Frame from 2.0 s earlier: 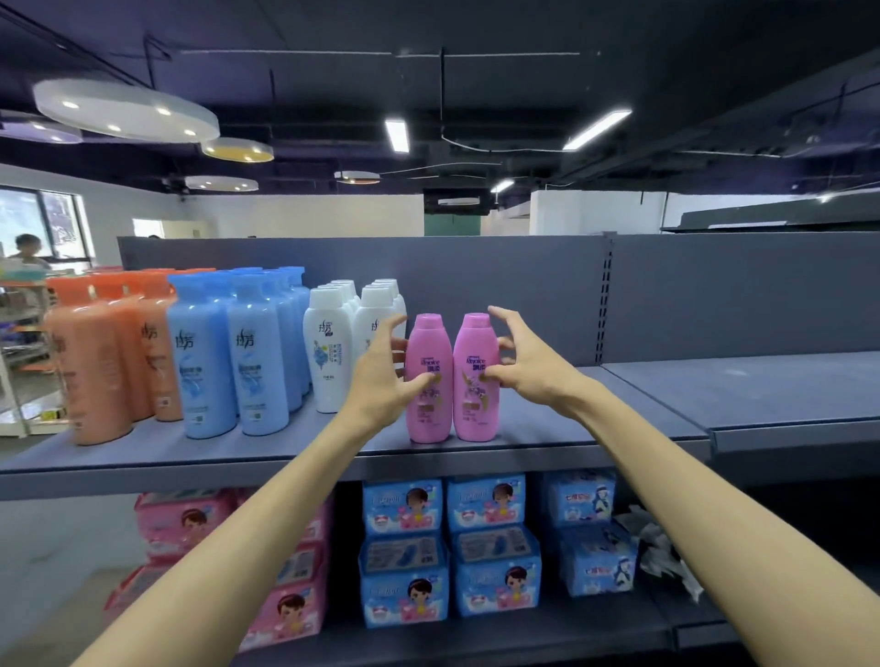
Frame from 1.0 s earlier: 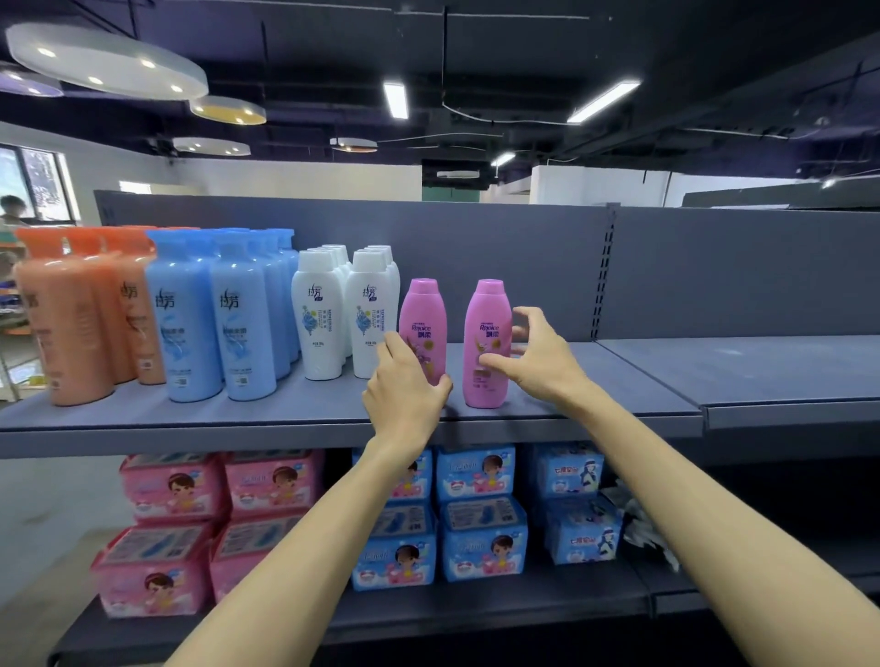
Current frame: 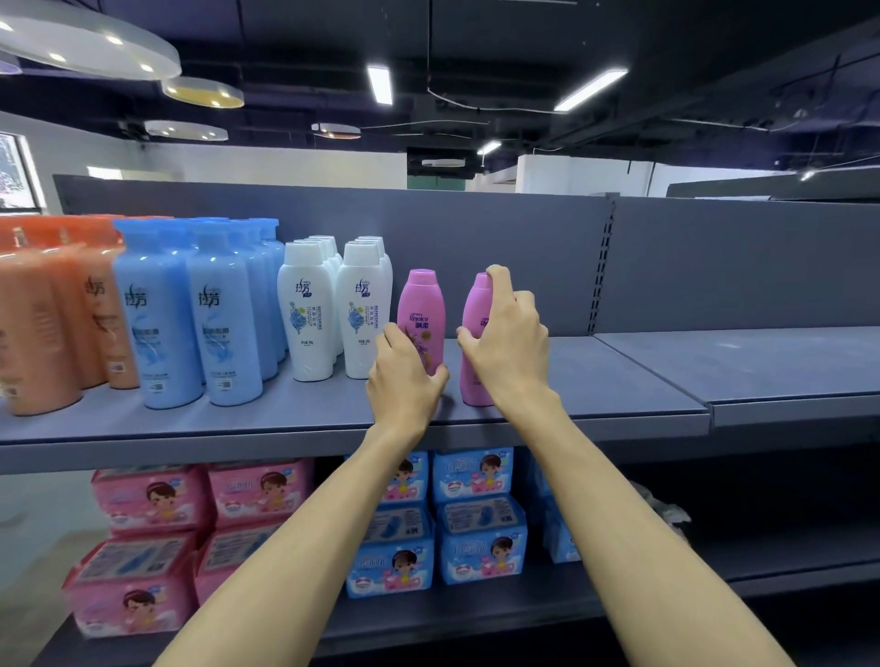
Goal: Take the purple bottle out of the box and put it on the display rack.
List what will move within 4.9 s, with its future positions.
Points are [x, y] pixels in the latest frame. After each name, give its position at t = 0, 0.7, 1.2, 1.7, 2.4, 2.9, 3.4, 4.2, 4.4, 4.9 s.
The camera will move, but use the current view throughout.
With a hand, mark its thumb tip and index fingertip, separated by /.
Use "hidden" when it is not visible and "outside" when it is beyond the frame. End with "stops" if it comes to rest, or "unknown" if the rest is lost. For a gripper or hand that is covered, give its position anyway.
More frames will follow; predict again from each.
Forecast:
pink-purple shampoo bottle: [421, 327] [431, 299] [421, 290] [420, 288] [415, 252] [415, 252] hidden hidden hidden hidden
pink-purple shampoo bottle: [476, 338] [499, 283] [501, 279] [481, 281] [415, 280] stops
left hand: [443, 363]/[405, 345] [448, 329]/[418, 311] [437, 320]/[406, 301] [424, 331]/[409, 310] [395, 348]/[384, 335] [387, 341]/[374, 327] [396, 339]/[383, 323] outside/[420, 666] outside outside
right hand: [467, 328]/[487, 279] [473, 309]/[490, 269] [469, 332]/[504, 312] [468, 338]/[499, 324] [405, 326]/[435, 309] [404, 322]/[441, 305] [433, 343]/[458, 324] outside outside outside

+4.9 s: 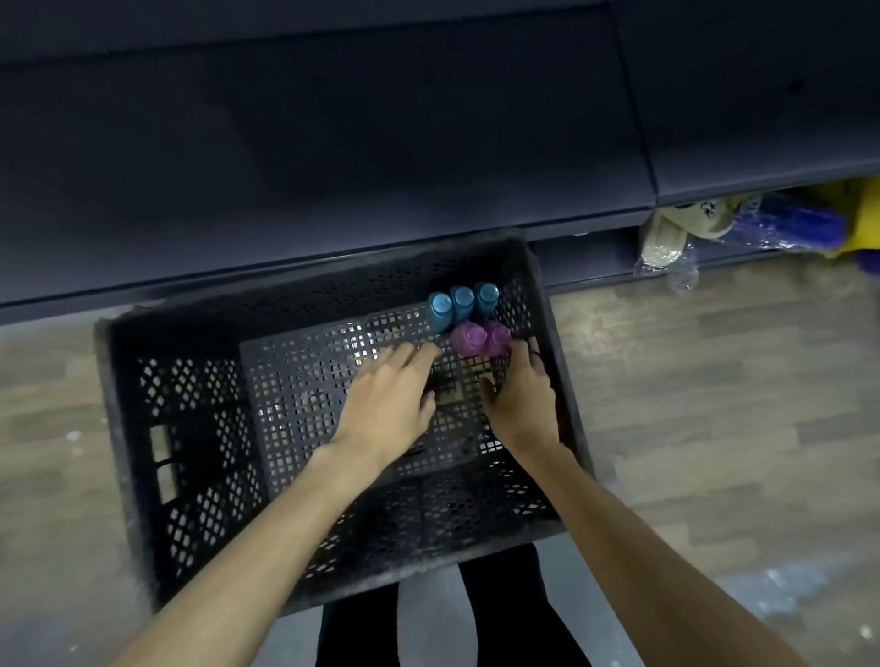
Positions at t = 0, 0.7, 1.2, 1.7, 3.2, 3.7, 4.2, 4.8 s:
pink-purple shampoo bottle: [469, 338] [480, 342] [465, 342] [433, 364] hidden hidden hidden hidden
pink-purple shampoo bottle: [495, 337] [497, 337] [480, 332] [472, 335] hidden hidden hidden hidden
left hand: [430, 390]/[436, 344] [453, 348]/[473, 330] [432, 348]/[448, 345] [431, 377]/[438, 348] unknown
right hand: [482, 376]/[506, 345] [488, 370]/[491, 358] [488, 347]/[493, 317] [485, 350]/[483, 321] unknown

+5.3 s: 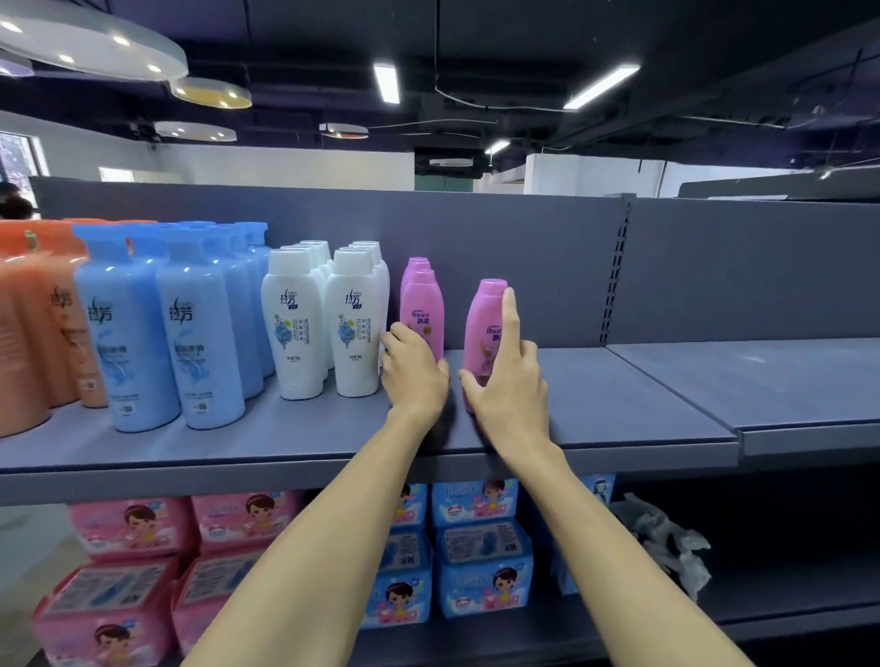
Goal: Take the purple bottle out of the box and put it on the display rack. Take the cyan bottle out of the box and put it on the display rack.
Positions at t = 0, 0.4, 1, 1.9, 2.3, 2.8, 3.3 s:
pink-purple shampoo bottle: [422, 325] [422, 316] [423, 308] [409, 281] [409, 281] [409, 281] hidden
pink-purple shampoo bottle: [485, 344] [493, 331] [491, 323] [420, 318] [413, 310] [408, 366] [408, 366]
left hand: [443, 359]/[406, 338] [442, 350]/[407, 331] [443, 345]/[407, 327] [384, 373]/[362, 347] [375, 377]/[352, 348] [377, 375]/[363, 346] [420, 511]/[400, 476]
right hand: [465, 369]/[516, 291] [461, 362]/[502, 346] [461, 367]/[505, 324] [404, 348]/[445, 314] [400, 346]/[442, 316] [412, 366]/[448, 332] [443, 492]/[468, 456]

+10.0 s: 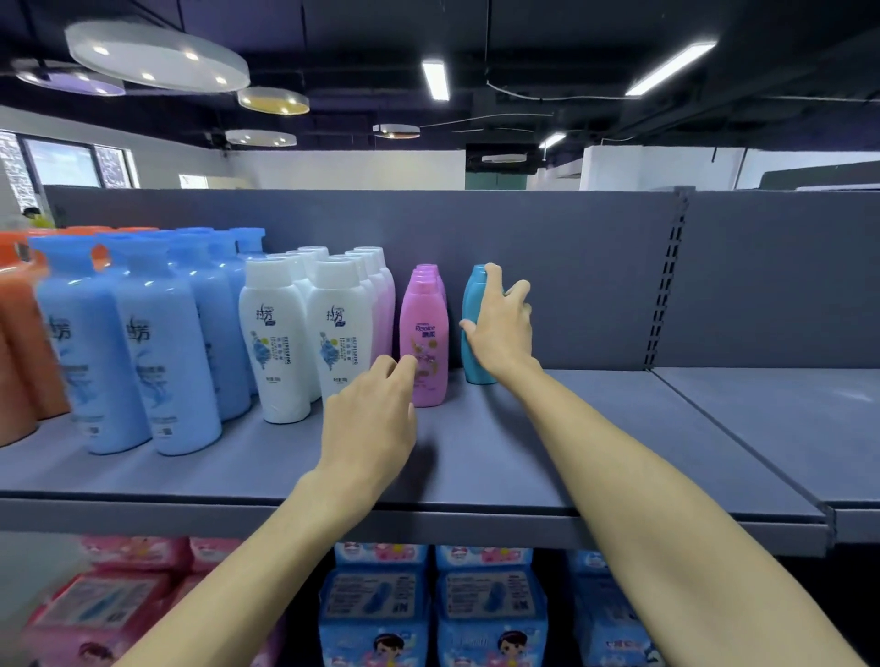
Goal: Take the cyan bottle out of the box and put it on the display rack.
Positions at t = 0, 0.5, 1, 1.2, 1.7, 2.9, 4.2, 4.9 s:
cyan shampoo bottle: outside outside outside outside outside outside [521, 409] [509, 347]
left hand: [404, 394]/[406, 373] [414, 398]/[417, 372] [476, 570]/[463, 535] outside/[466, 647] outside outside [547, 479]/[486, 443] [531, 390]/[483, 378]
right hand: [469, 322]/[487, 273] [473, 356]/[507, 290] [503, 561]/[525, 511] outside/[532, 619] outside outside [535, 382]/[540, 314] [531, 365]/[546, 337]

